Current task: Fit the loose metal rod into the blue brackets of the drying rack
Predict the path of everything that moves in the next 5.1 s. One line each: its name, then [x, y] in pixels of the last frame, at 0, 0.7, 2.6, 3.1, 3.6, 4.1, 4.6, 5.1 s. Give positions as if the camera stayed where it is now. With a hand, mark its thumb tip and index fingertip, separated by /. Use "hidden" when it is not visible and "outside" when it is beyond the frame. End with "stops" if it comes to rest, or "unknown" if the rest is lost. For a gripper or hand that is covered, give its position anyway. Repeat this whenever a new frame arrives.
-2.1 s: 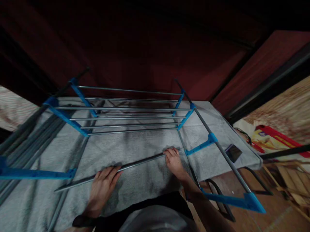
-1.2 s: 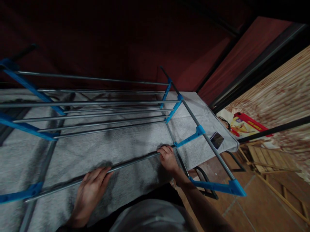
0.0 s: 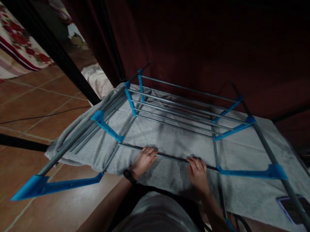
loose metal rod: [164, 156] [167, 157] [166, 152] [164, 153] [165, 152] [166, 149] stops
left hand: [157, 156]/[158, 154] [155, 156]/[158, 155] [150, 153]/[155, 149] [150, 153]/[155, 150] [141, 149]/[142, 147] [139, 150]/[142, 146] [141, 150]/[144, 146] [143, 149]/[146, 145]

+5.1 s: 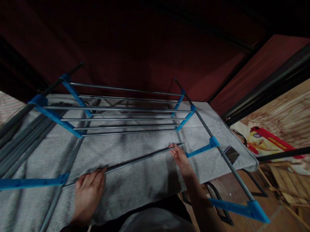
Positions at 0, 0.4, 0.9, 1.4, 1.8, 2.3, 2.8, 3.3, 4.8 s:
left hand: [104, 178]/[108, 169] [102, 176]/[108, 167] [104, 173]/[111, 163] [103, 177]/[110, 166] [104, 177]/[113, 167] [107, 171]/[110, 168] [108, 170]/[109, 167] [107, 169]/[112, 161] [105, 175]/[113, 167]
right hand: [175, 145]/[175, 146] [175, 147]/[175, 147] [174, 151]/[174, 149] [176, 153]/[176, 153] [176, 156]/[175, 155] [176, 155]/[175, 154] [176, 152]/[176, 151] [174, 150]/[175, 152] [177, 151]/[176, 151]

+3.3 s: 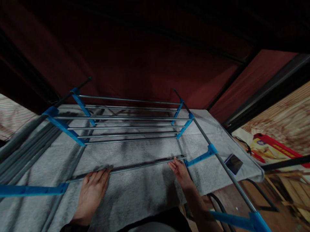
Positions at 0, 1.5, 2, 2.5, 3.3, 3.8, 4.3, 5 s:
loose metal rod: [136, 167] [141, 170] [143, 172] [141, 173] [139, 172] [140, 171] [137, 174] [139, 162]
left hand: [106, 178]/[111, 170] [104, 184]/[112, 177] [105, 182]/[110, 179] [103, 182]/[109, 179] [103, 183]/[110, 179] [103, 183]/[112, 175] [92, 190]/[96, 177] [63, 194]/[61, 194]
right hand: [174, 158]/[175, 161] [177, 159]/[176, 159] [177, 162]/[178, 162] [176, 163]/[176, 161] [176, 164]/[176, 163] [176, 163]/[177, 162] [172, 163]/[173, 163] unknown

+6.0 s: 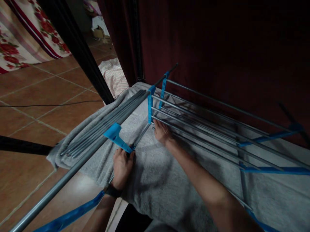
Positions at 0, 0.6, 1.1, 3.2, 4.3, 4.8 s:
metal drying rack with blue brackets: [190, 137] [190, 137] [190, 137] [190, 136] [184, 129] [185, 129]
left hand: [134, 151]/[133, 150] [133, 151]/[133, 149] [133, 151]/[133, 149] [121, 142]/[122, 137] unknown
right hand: [156, 129]/[153, 121] [154, 126]/[152, 125] [154, 126]/[152, 126] [154, 128]/[150, 122] [244, 175]/[248, 169] unknown

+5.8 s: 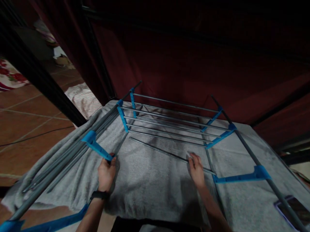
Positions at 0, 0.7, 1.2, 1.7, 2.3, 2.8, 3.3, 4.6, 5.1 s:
loose metal rod: [169, 153] [165, 158] [157, 164] [154, 162] [154, 164] [161, 167] [164, 166] stops
left hand: [116, 158]/[114, 156] [116, 173]/[109, 163] [137, 163]/[144, 157] [139, 162]/[144, 157] [141, 165]/[144, 159] [140, 167]/[146, 162] [140, 165]/[147, 160] [141, 167]/[148, 162] [140, 169]/[148, 162]
right hand: [191, 160]/[190, 155] [185, 168]/[179, 164] [182, 172]/[177, 167] [202, 177]/[203, 173] [209, 174]/[208, 174] [212, 181]/[210, 178] [208, 183]/[208, 178] [212, 175]/[212, 175] [213, 174]/[214, 174]

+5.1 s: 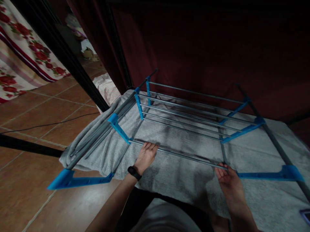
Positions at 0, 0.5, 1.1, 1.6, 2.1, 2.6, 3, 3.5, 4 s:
loose metal rod: [175, 153] [172, 151] [169, 154] [169, 154] [170, 154] [169, 154] [168, 154] [169, 154] [173, 155]
right hand: [226, 168]/[227, 167] [223, 165]/[224, 165] [224, 167]/[223, 166] [226, 168]/[225, 168] [230, 167]/[230, 167] [224, 168]/[225, 169] [220, 168]/[219, 168] [221, 167]/[220, 169] [216, 170]/[215, 169]

